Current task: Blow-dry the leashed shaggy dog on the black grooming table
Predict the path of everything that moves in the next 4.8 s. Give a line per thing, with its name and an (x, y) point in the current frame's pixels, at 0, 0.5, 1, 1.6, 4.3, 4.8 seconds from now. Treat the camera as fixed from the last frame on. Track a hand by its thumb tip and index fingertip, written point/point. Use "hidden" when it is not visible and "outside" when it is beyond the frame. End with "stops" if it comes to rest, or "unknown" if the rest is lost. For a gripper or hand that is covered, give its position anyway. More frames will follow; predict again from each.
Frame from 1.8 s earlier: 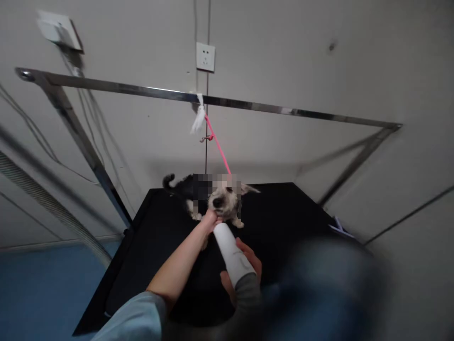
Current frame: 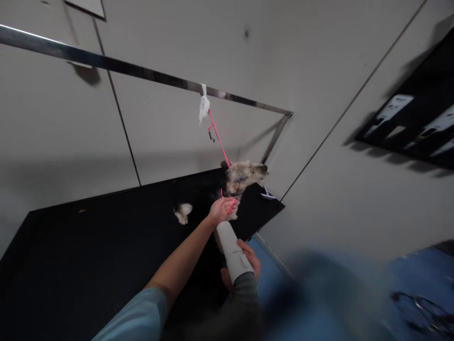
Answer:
gray ribbed dryer hose with white nozzle: (244, 280) (252, 273) (252, 255) (233, 232) (229, 236) (236, 209)
shaggy black and tan dog: hidden (218, 194) (217, 194) (216, 193) (196, 192) (195, 200)
pink leash: hidden (224, 141) (226, 143) (233, 143) (241, 151) (241, 151)
right hand: (226, 267)/(244, 255) (231, 260)/(247, 248) (234, 242)/(252, 234) (234, 218)/(236, 209) (212, 230)/(225, 215) (217, 205)/(224, 196)

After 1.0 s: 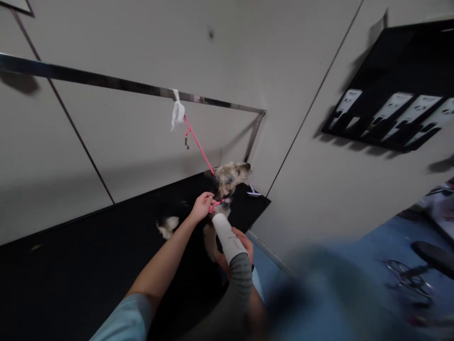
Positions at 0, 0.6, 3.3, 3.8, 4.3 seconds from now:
gray ribbed dryer hose with white nozzle: (240, 261) (217, 241) (214, 246) (218, 216) (219, 216)
shaggy black and tan dog: (200, 201) (198, 201) (172, 205) (174, 213) (191, 207)
pink leash: (200, 148) (208, 147) (218, 153) stops
left hand: (215, 193)/(215, 197) (225, 192)/(216, 198) (155, 187)/(141, 197) (140, 206)/(128, 218) (143, 213)/(130, 226)
right hand: (221, 251)/(237, 239) (217, 225)/(218, 217) (195, 243)/(208, 224) (197, 215)/(205, 203) (199, 217)/(204, 207)

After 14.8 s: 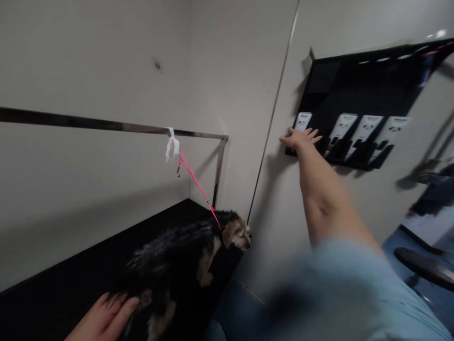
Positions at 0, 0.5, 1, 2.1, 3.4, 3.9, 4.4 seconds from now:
shaggy black and tan dog: (183, 254) (170, 257) (172, 312) (186, 293) hidden hidden (160, 291)
white electric pet clipper: (302, 127) (275, 184) outside hidden outside outside outside
left hand: (129, 298)/(133, 294) (131, 265)/(130, 295) (165, 261)/(154, 291) (172, 254)/(168, 272) unknown
right hand: (281, 136)/(293, 140) (257, 236)/(273, 195) outside unknown

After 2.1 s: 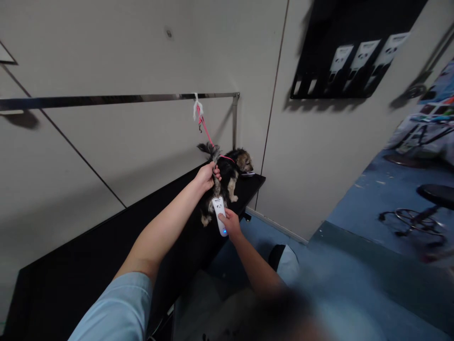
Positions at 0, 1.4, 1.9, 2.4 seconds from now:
shaggy black and tan dog: (225, 177) hidden hidden (212, 183)
white electric pet clipper: hidden (245, 248) (259, 255) (259, 265)

